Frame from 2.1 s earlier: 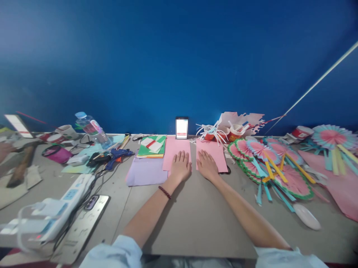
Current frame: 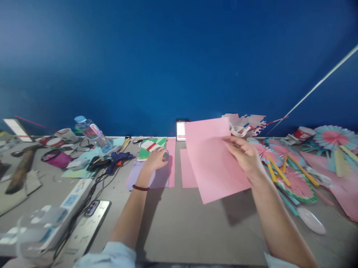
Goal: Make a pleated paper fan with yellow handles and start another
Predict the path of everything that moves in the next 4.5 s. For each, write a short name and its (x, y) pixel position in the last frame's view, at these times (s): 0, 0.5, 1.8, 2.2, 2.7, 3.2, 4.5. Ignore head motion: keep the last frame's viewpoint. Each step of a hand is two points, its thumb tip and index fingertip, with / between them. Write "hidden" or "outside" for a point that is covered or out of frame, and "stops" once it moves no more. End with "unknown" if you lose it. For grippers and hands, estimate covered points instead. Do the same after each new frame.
pink paper sheet: (217, 159) hidden (163, 169) stops
pink paper sheet: (189, 170) (189, 170) (189, 170) (189, 170) (189, 170) (200, 168) (186, 159)
left hand: (166, 161)/(168, 155) (160, 155)/(160, 157) (163, 156)/(164, 156) (182, 160)/(180, 154) (184, 164)/(182, 155) (182, 162)/(185, 152) (172, 150)/(171, 147)

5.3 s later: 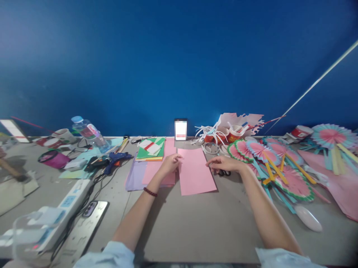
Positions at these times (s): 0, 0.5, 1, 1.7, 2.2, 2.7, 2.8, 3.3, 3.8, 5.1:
pink paper sheet: (195, 171) (197, 196) (201, 190) (196, 189) (202, 182) (199, 180) stops
left hand: (181, 162)/(183, 159) (193, 171)/(198, 165) (181, 172)/(183, 168) (171, 177)/(173, 165) (171, 177)/(173, 165) (162, 166)/(164, 163) (155, 161)/(157, 160) (153, 157)/(152, 159) (154, 155)/(152, 157) (154, 159)/(155, 159)
right hand: (210, 166)/(206, 166) (206, 169)/(200, 164) (217, 177)/(211, 166) (207, 191)/(204, 178) (212, 185)/(210, 172) (208, 183)/(206, 171) (209, 181)/(207, 172) (217, 173)/(217, 180) stops

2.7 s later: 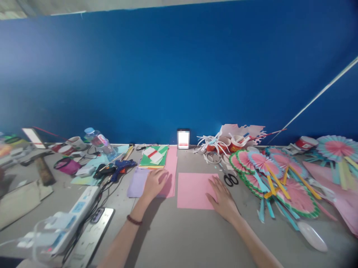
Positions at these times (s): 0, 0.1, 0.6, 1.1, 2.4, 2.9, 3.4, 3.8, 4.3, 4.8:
green paper strip: hidden hidden hidden hidden hidden hidden hidden (164, 149) (164, 149) (173, 148)
left hand: (165, 175)/(167, 172) (158, 169)/(160, 169) (157, 165)/(156, 167) (157, 163)/(156, 165) (158, 168)/(159, 167) (157, 168)/(159, 167) (159, 164)/(160, 163) (163, 151)/(164, 150) (164, 150)/(165, 150) (174, 147)/(172, 150)
right hand: (209, 193)/(208, 181) (210, 192)/(209, 182) (218, 184)/(218, 191) (218, 184)/(217, 190) (217, 185)/(215, 192) (216, 185)/(215, 192) (216, 185)/(216, 192) (216, 185)/(215, 191) (216, 185)/(215, 192) (216, 185)/(215, 189)

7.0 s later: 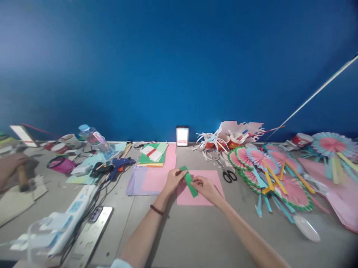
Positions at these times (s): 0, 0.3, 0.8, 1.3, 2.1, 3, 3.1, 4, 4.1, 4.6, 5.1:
green paper strip: (189, 181) (191, 178) (188, 172) (187, 170) (189, 173) (191, 176) (190, 176) (191, 178) (191, 178) (191, 180) (190, 176)
black-handled scissors: (227, 173) (227, 173) (227, 173) (227, 173) (231, 178) (233, 167) (232, 167) (231, 185) (229, 184) (215, 165) (209, 162)
thin tape roll: (213, 154) (213, 154) (213, 154) (213, 154) (214, 159) (220, 160) (219, 161) (219, 163) (219, 163) (216, 159) (217, 156)
left hand: (187, 170)/(184, 177) (187, 171)/(185, 176) (185, 170)/(184, 174) (185, 169)/(183, 172) (187, 172)/(185, 172) (189, 174)/(188, 173) (189, 174)/(188, 172) (189, 175)/(189, 175) (188, 176)/(189, 175) (187, 176)/(189, 176) (188, 173)/(187, 171)
right hand: (191, 182)/(193, 184) (193, 181)/(195, 184) (206, 173)/(205, 175) (231, 175)/(230, 174) (234, 181)/(233, 181) (235, 170)/(237, 167) (238, 168)/(236, 166) (230, 186)/(229, 186) (227, 185)/(226, 184) (211, 166)/(211, 164) (206, 162)/(207, 160)

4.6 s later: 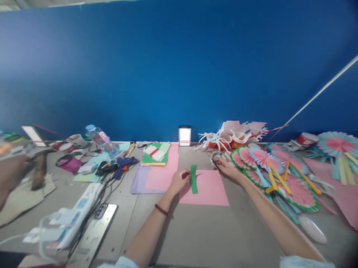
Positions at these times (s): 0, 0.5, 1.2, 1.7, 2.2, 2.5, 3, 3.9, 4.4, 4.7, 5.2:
green paper strip: (194, 179) (192, 175) (190, 158) stops
black-handled scissors: (218, 165) (212, 161) (208, 181) (205, 182) stops
left hand: (190, 175)/(192, 175) (191, 172)/(189, 170) (187, 158)/(182, 154) stops
right hand: (214, 165)/(214, 163) (209, 162)/(210, 160) (206, 185)/(203, 181) (203, 186)/(202, 183) (202, 186)/(202, 183) (202, 186)/(202, 183) (203, 187)/(202, 184) stops

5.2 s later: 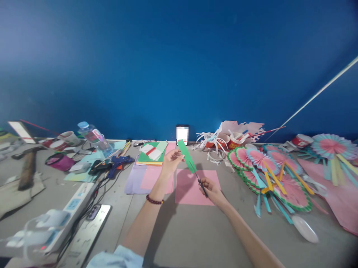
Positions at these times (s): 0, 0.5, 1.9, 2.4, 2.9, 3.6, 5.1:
green paper strip: (187, 156) (187, 156) (186, 156) (186, 156) (187, 157) (191, 159) (192, 161)
left hand: (184, 155)/(181, 152) (184, 155)/(181, 153) (183, 155)/(181, 153) (183, 155)/(181, 153) (185, 156)/(183, 153) (189, 159)/(186, 155) (190, 161)/(188, 155)

